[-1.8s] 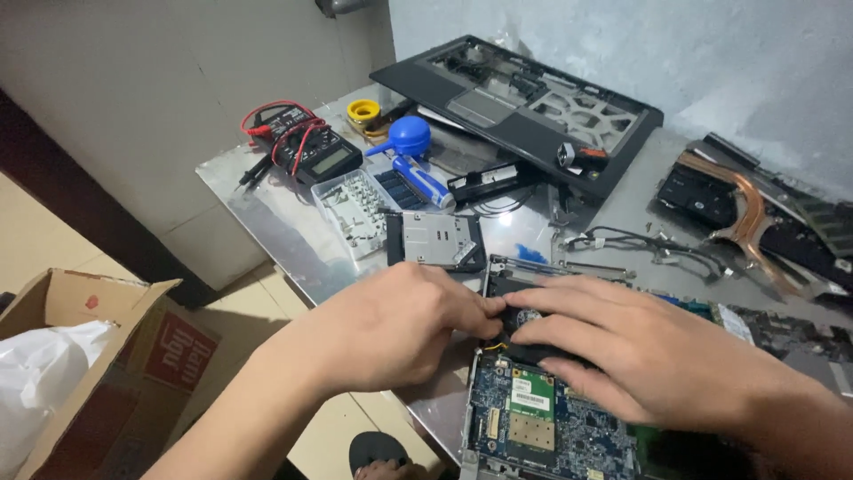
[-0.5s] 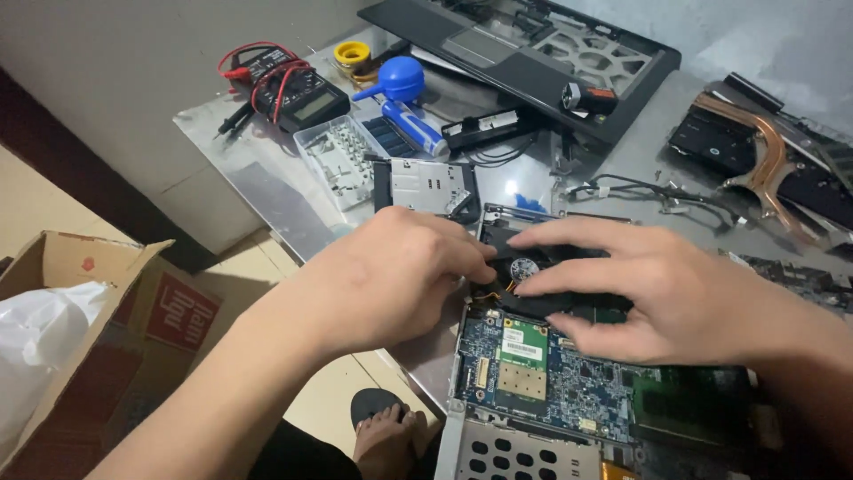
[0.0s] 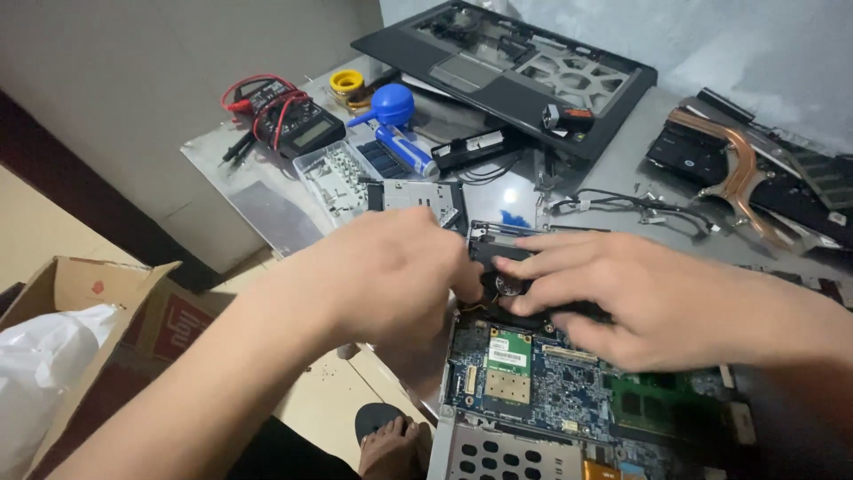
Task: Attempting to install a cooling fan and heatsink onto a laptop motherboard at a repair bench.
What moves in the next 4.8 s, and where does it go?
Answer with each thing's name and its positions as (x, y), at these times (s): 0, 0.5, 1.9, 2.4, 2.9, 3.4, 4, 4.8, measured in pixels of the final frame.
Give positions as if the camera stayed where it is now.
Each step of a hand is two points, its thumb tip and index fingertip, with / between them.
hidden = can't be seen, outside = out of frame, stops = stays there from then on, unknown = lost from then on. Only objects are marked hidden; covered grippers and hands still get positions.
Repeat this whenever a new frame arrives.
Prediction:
black laptop cooling fan: (508, 285) (513, 283) (495, 288) (493, 284) (494, 298) (497, 295) (507, 289) (511, 285)
left hand: (420, 382)/(434, 325) (430, 281)/(475, 288) (393, 262)/(444, 266) (454, 315)/(475, 312) (477, 325)/(469, 320) (471, 310)/(458, 310) (467, 324)/(468, 327) (471, 321)/(469, 302)
right hand: (559, 322)/(508, 315) (562, 273)/(531, 243) (516, 302)/(475, 269) (516, 313)/(475, 273) (515, 308)/(480, 275) (518, 309)/(481, 283) (517, 299)/(480, 272) (528, 311)/(497, 261)

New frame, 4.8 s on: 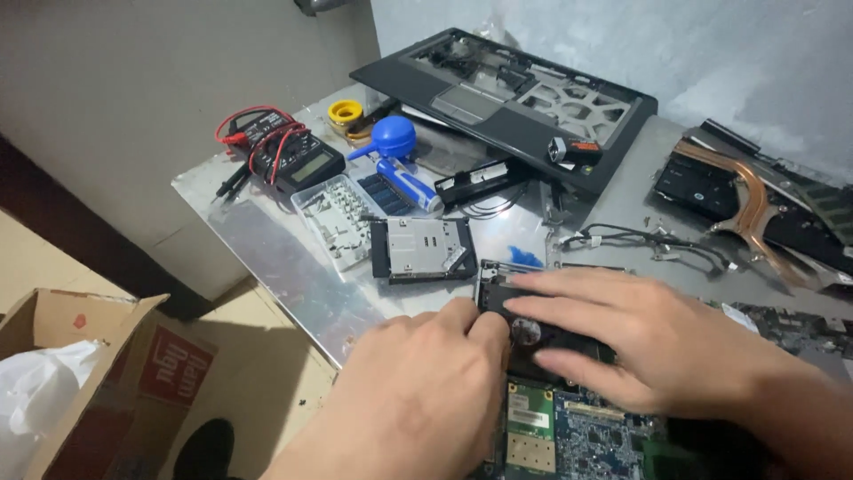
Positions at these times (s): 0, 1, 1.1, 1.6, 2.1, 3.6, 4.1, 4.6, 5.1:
left hand: (484, 372)/(481, 350) (448, 329)/(506, 298) (455, 334)/(495, 309) (448, 359)/(510, 294) (527, 401)/(525, 288) (523, 373)/(534, 332) (502, 332)/(537, 332) (441, 246)/(483, 231) (434, 276)/(489, 270)
right hand: (546, 362)/(510, 306) (555, 383)/(520, 306) (564, 388)/(515, 308) (571, 379)/(515, 315) (569, 371)/(529, 308) (641, 277)/(592, 263) (578, 320)/(540, 303) (521, 395)/(516, 273) (524, 400)/(509, 254)

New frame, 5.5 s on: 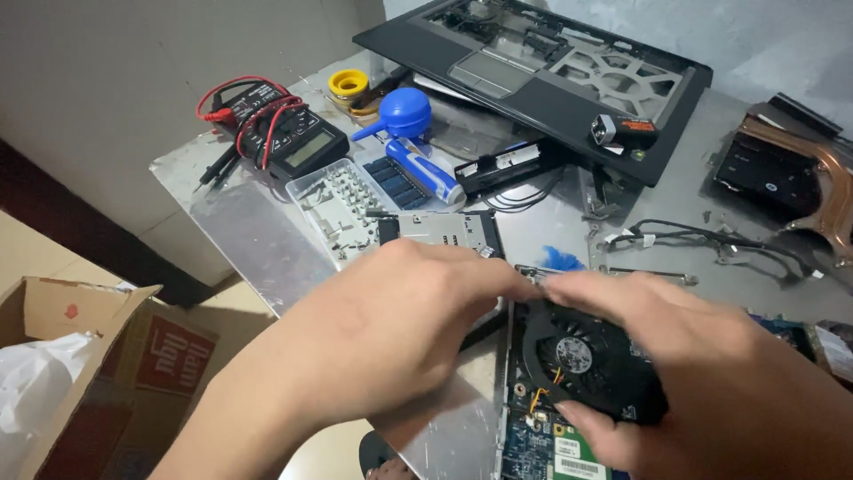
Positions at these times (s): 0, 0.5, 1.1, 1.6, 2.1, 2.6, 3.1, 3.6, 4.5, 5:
black laptop cooling fan: (573, 355) (578, 352) (582, 344) (588, 351) (642, 348) (583, 345) (590, 345) (584, 350) (582, 351) (586, 336)
left hand: (462, 321)/(530, 305) (488, 294)/(520, 291) (463, 316)/(540, 279) (457, 316)/(513, 293) (468, 314)/(493, 305) (444, 322)/(506, 297) (443, 329)/(490, 325) (458, 329)/(481, 332) (460, 329)/(493, 326) (441, 328)/(494, 318)
right hand: (581, 424)/(556, 281) (578, 414)/(559, 280) (590, 413)/(591, 247) (624, 423)/(585, 259) (664, 415)/(647, 251) (609, 408)/(575, 273) (622, 408)/(580, 270) (611, 412)/(569, 286) (602, 418)/(555, 313) (606, 401)/(561, 303)

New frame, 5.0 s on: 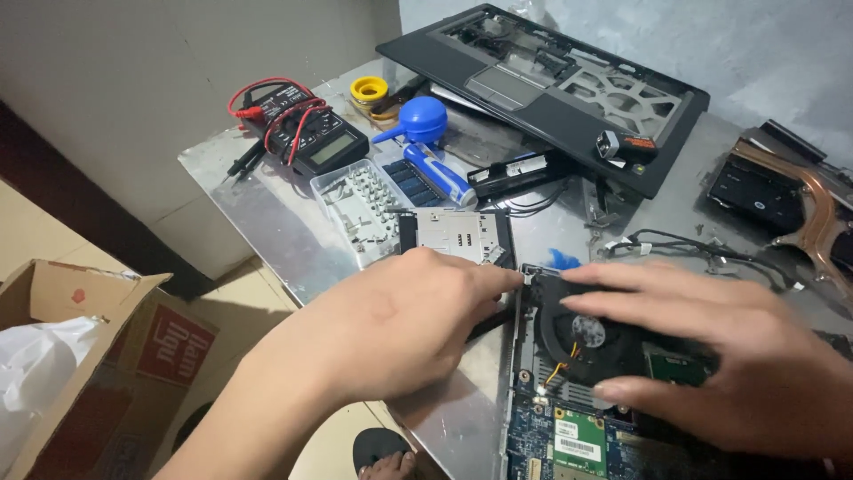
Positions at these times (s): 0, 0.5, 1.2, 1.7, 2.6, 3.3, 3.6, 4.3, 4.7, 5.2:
black laptop cooling fan: (588, 332) (589, 341) (575, 338) (573, 347) (585, 349) (581, 348) stops
left hand: (456, 318)/(503, 312) (449, 320)/(489, 324) (496, 294)/(538, 285) (499, 291)/(534, 287) (582, 407)/(582, 357) (568, 378)/(601, 377) (550, 330)/(579, 339) (530, 349)/(563, 333) (534, 350)/(559, 332) (513, 325)/(549, 339)
right hand: (604, 392)/(565, 300) (605, 403)/(570, 322) (598, 400)/(550, 337) (603, 405)/(540, 339) (639, 353)/(585, 362) (642, 366)/(590, 382) (646, 374)/(589, 395) (573, 399)/(558, 366) (579, 402)/(551, 389) (575, 409)/(540, 377)

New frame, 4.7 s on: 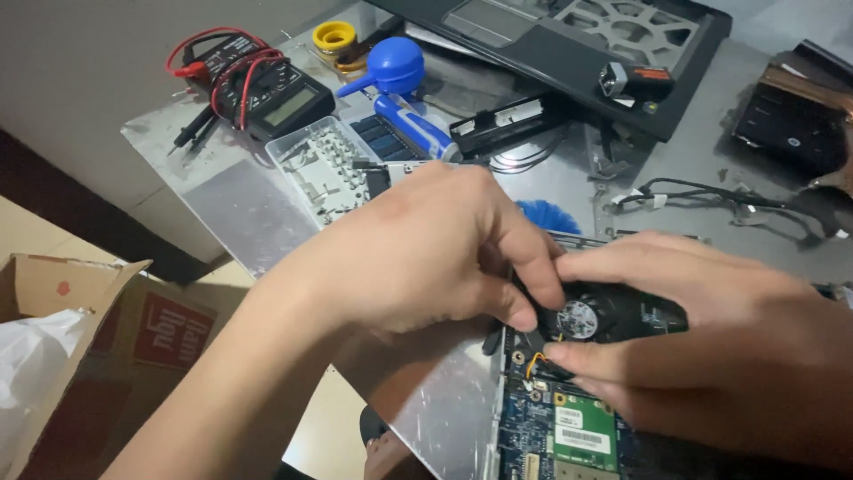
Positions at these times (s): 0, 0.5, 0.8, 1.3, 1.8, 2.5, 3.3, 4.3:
black laptop cooling fan: (576, 320) (576, 320) (572, 321) (573, 322) (570, 323) (575, 325) (596, 337) (586, 338)
left hand: (525, 325)/(554, 302) (500, 297)/(542, 312) (525, 307)/(532, 309) (530, 282)/(535, 254) (465, 173)/(479, 179) (550, 349)/(511, 285) (504, 366)/(547, 391) (515, 357)/(555, 380)
right hand: (578, 382)/(546, 369) (575, 390)/(532, 357) (570, 372)/(519, 317) (588, 378)/(539, 365) (621, 370)/(536, 358) (626, 301)/(546, 282) (588, 362)/(548, 324) (588, 350)/(561, 340)

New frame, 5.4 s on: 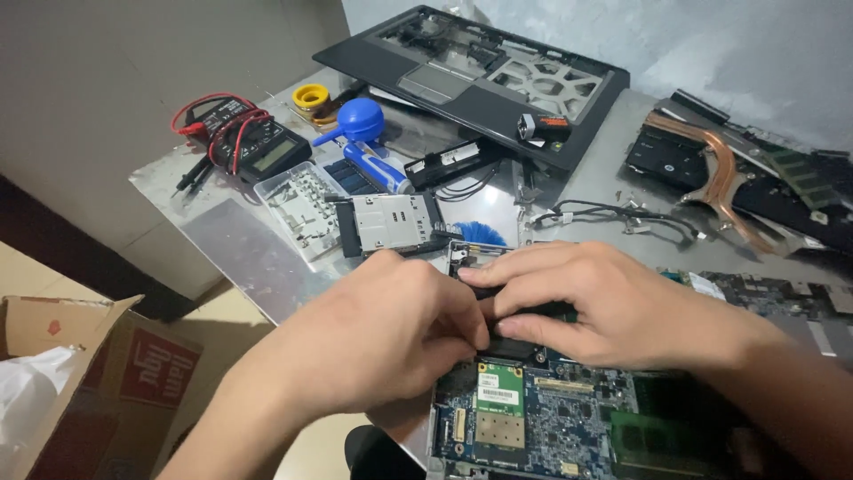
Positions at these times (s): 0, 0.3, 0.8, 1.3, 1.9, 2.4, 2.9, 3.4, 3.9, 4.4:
black laptop cooling fan: (501, 320) (519, 317) (524, 325) (499, 348) (474, 304) (482, 308) (482, 304) stops
blue-bristled brush with black handle: (475, 235) (475, 235) (475, 235) (475, 235) (475, 235) (475, 235) (475, 235) (475, 235) (452, 274) (472, 237)
left hand: (458, 346)/(479, 354) (459, 341)/(479, 341) (439, 366)/(473, 349) (439, 397)/(464, 370) (304, 245)/(331, 229) (346, 214)/(387, 198) (339, 267)/(389, 260) (427, 319)/(415, 313) (358, 313)/(369, 325) (405, 304)/(421, 291)
right hand: (503, 331)/(487, 324) (514, 324)/(487, 335) (529, 319)/(474, 309) (495, 389)/(482, 373) (466, 361)/(466, 357) (476, 362)/(470, 355) (484, 357)/(483, 355) (488, 352)/(485, 361) (486, 357)/(483, 356) (492, 377)/(465, 359)

